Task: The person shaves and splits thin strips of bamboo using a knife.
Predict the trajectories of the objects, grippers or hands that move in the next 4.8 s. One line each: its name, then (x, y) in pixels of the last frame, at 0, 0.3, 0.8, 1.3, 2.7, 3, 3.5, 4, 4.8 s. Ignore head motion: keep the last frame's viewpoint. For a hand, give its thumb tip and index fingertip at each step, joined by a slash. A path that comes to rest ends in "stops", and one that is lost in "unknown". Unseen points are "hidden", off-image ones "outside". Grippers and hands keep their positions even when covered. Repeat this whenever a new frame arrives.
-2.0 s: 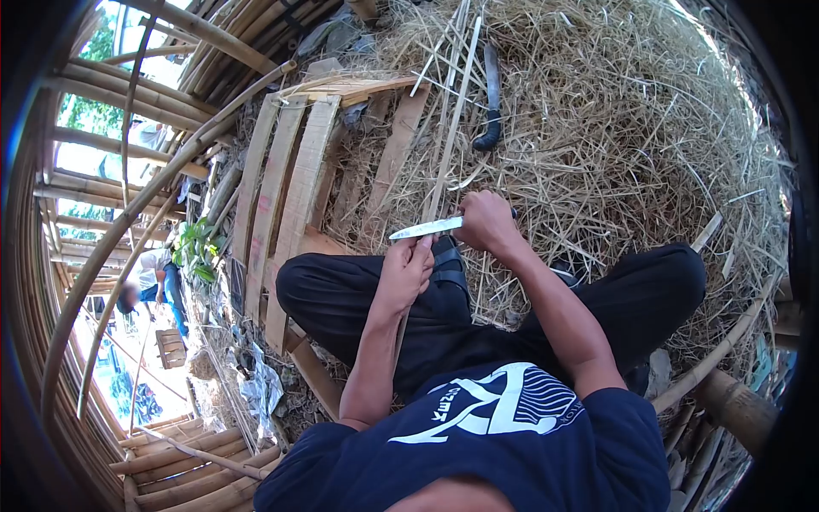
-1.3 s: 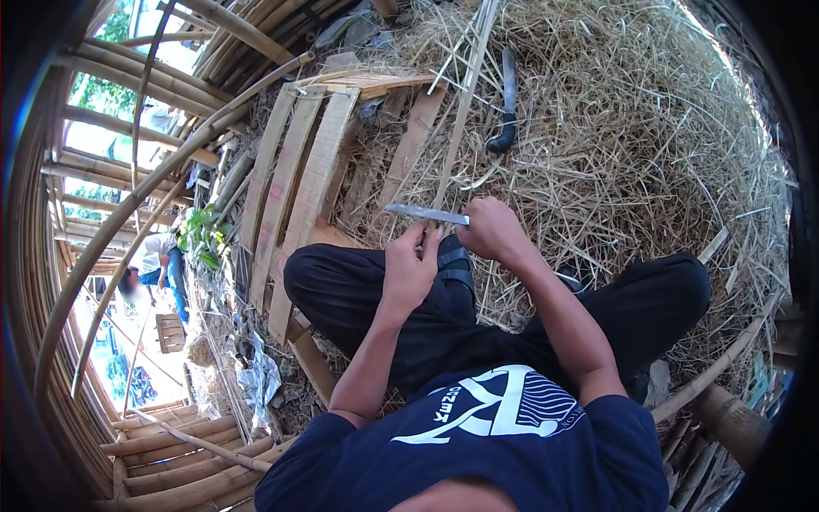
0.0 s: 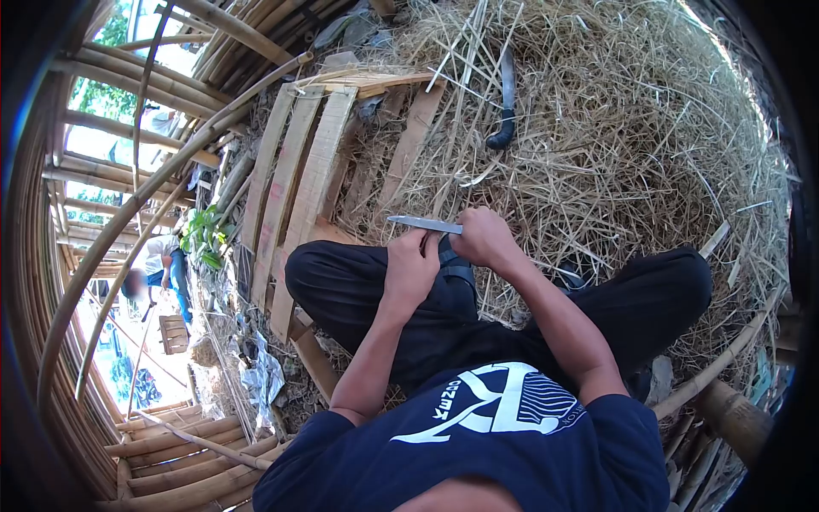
slim knife with black handle: (439, 227) (448, 227) (557, 128) (445, 215) (537, 135) (525, 140) (507, 163) (525, 158) (489, 157)
long thin bamboo strip: (434, 215) (444, 212) (439, 232) (424, 216) (464, 258) (465, 253) (465, 221) (466, 255) (444, 232)
left hand: (437, 231)/(435, 224) (442, 239)/(441, 232) (431, 285)/(429, 271) (418, 231)/(435, 224) (446, 295)/(463, 294) (450, 276)/(461, 265) (459, 245)/(460, 230) (460, 279)/(461, 260) (438, 259)/(442, 240)
right hand: (459, 235)/(468, 237) (466, 223)/(476, 223) (545, 138)/(545, 153) (461, 225)/(468, 228) (546, 159)/(557, 163) (527, 163)/(536, 174) (528, 192)/(537, 193) (552, 164)/(558, 165) (515, 174)/(521, 175)

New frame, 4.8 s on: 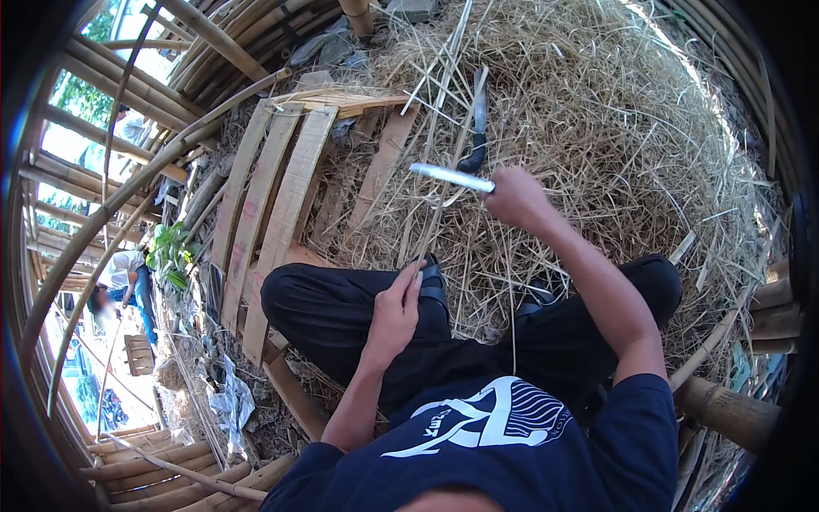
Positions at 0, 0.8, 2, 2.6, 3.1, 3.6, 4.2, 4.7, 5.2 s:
slim knife with black handle: (466, 180) (568, 144) (461, 184) (452, 226) (475, 170) (438, 232) (503, 149) (438, 217) (525, 158)
long thin bamboo strip: (424, 253) (435, 306) (432, 214) (436, 239) (409, 252) (427, 241) (426, 242) (424, 230) (440, 272)
left hand: (419, 280)/(421, 261) (419, 335)/(422, 316) (432, 222)/(434, 212) (439, 245)/(438, 244) (407, 267)/(405, 249) (433, 241)/(437, 244) (437, 242)/(437, 228) (429, 236)/(427, 232) (434, 286)/(434, 280)
right hand: (491, 197)/(496, 197) (572, 165)/(577, 170) (477, 194)/(489, 198) (476, 218)/(481, 220) (484, 186)/(490, 194) (460, 235)/(468, 235) (507, 167)/(511, 176) (465, 232)/(472, 233) (536, 182)/(543, 183)

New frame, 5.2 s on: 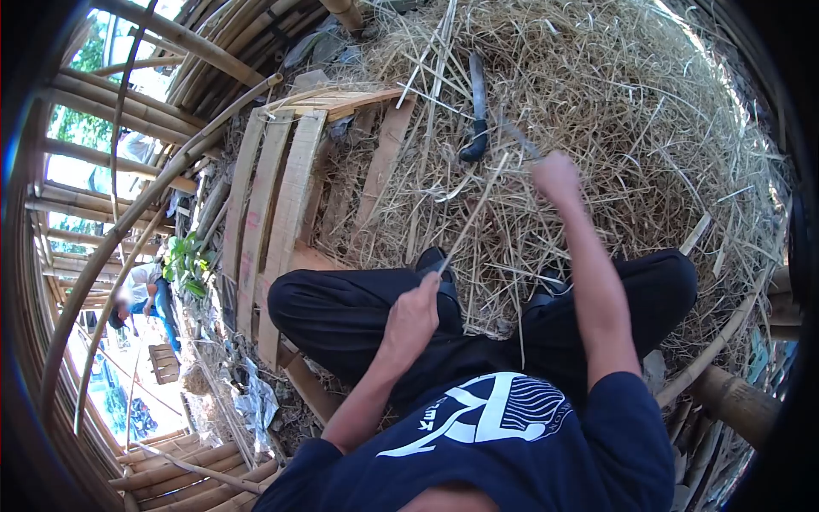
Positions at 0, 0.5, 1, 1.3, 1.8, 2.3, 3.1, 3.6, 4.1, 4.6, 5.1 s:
slim knife with black handle: (526, 143) (427, 230) (444, 227) (560, 121) (423, 229) (447, 215) (486, 146) (446, 191) (511, 157) (419, 228) (488, 175)
long thin bamboo strip: (440, 271) (404, 244) (419, 250) (403, 292) (402, 237) (407, 246) (421, 259) (418, 223) (435, 261) (399, 244) (415, 274)
left hand: (435, 287)/(435, 280) (404, 249)/(401, 242) (421, 255)/(419, 254) (403, 299)/(401, 291) (406, 252)/(401, 228) (406, 261)/(404, 244) (421, 277)/(416, 260) (420, 227)/(417, 211) (432, 277)/(435, 263) (400, 255)/(396, 240) (412, 286)/(411, 269)
right hand: (539, 168)/(547, 169) (455, 240)/(462, 240) (469, 225)/(476, 224) (564, 142)/(573, 149) (444, 237)/(456, 239) (472, 213)/(480, 211) (450, 160)/(452, 180) (456, 199)/(462, 204) (523, 176)/(529, 180) (441, 238)/(447, 241) (506, 195)/(513, 195)

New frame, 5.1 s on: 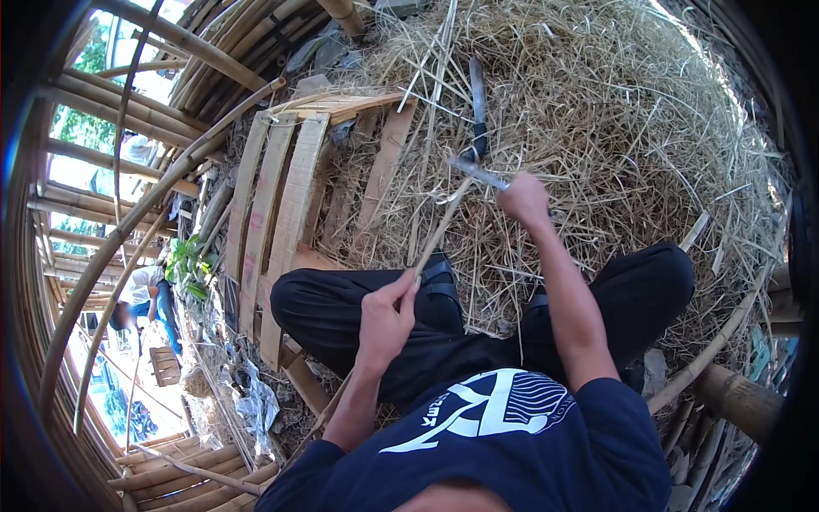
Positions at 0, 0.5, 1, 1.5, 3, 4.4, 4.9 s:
slim knife with black handle: (488, 177) (416, 237) (462, 176) (483, 174) (522, 165) (510, 288) (506, 301)
long thin bamboo strip: (416, 273) (392, 261) (377, 261) (402, 275) (385, 291) (420, 168) (422, 178)
left hand: (414, 284)/(412, 268) (388, 270)/(389, 254) (375, 274)/(372, 261) (398, 287)/(398, 273) (378, 304)/(379, 285) (455, 265)/(447, 260) (482, 294)/(481, 296)
right hand: (506, 196)/(512, 196) (437, 246)/(446, 244) (469, 190)/(474, 203) (505, 195)/(511, 195) (528, 179)/(534, 185) (493, 310)/(496, 332) (495, 314)/(493, 338)

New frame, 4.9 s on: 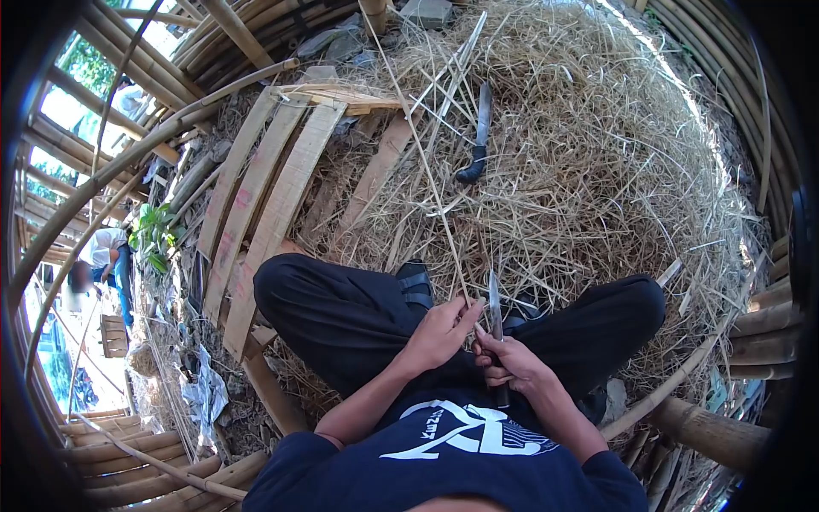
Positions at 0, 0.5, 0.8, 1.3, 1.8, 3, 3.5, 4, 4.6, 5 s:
slim knife with black handle: (495, 316) (489, 303) (492, 307) (550, 305) (702, 299) (523, 232) (508, 260) (463, 250) (520, 186) (471, 224)
long thin bamboo strip: (433, 186) (461, 204) (458, 209) (511, 203) (663, 347) (504, 217) (477, 235) (466, 227) (465, 245) (452, 244)
left hand: (475, 307)/(471, 309) (494, 333)/(487, 332) (484, 368)/(492, 334) (499, 387)/(506, 353) (503, 370)/(511, 340) (497, 293)/(495, 295) (472, 269)/(473, 277) (455, 263)/(449, 272) (454, 279)/(448, 286) (449, 264)/(446, 265)
right hand: (483, 328)/(479, 350) (479, 324)/(472, 336) (478, 329)/(474, 352) (532, 330)/(523, 350) (689, 294)/(676, 320) (494, 249)/(493, 256) (500, 268)/(504, 269) (483, 258)/(501, 257) (531, 194)/(547, 200) (486, 233)/(503, 238)

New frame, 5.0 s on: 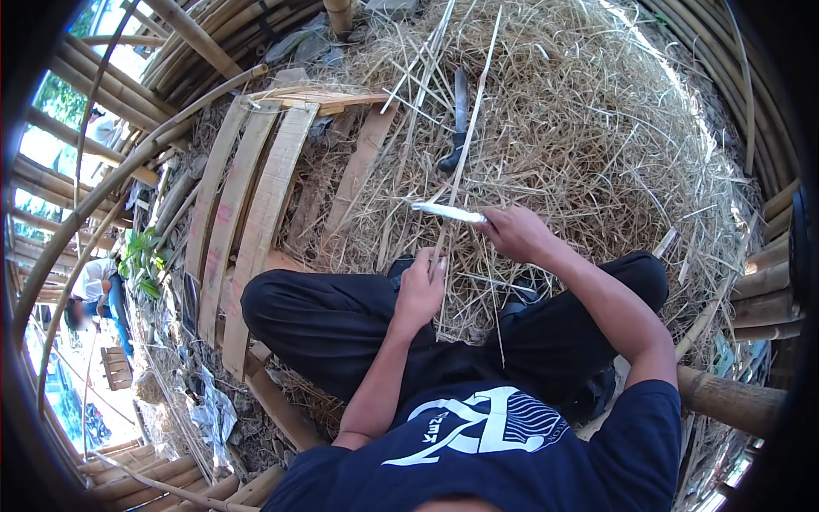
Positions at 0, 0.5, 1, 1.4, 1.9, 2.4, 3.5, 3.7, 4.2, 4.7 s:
slim knife with black handle: (459, 214) (447, 244) (448, 242) (469, 200) (453, 236) (470, 195) (452, 210) (466, 196) (465, 200) (476, 166)
long thin bamboo strip: (442, 237) (445, 228) (442, 225) (435, 230) (447, 222) (436, 235) (436, 229) (438, 234) (435, 240) (415, 270)
left hand: (441, 258)/(438, 259) (438, 259)/(443, 264) (433, 258)/(437, 261) (429, 263)/(430, 259) (439, 258)/(445, 261) (427, 271)/(434, 270) (431, 259)/(429, 256) (431, 264)/(430, 263) (425, 270)/(426, 266) (401, 312)/(403, 304)
right hand: (476, 222)/(493, 225) (467, 250)/(481, 249) (466, 247)/(479, 248) (485, 211)/(497, 219) (470, 240)/(482, 240) (485, 205)/(499, 208) (469, 218)/(484, 225) (480, 205)/(493, 213) (480, 206)/(499, 209) (487, 180)/(496, 206)

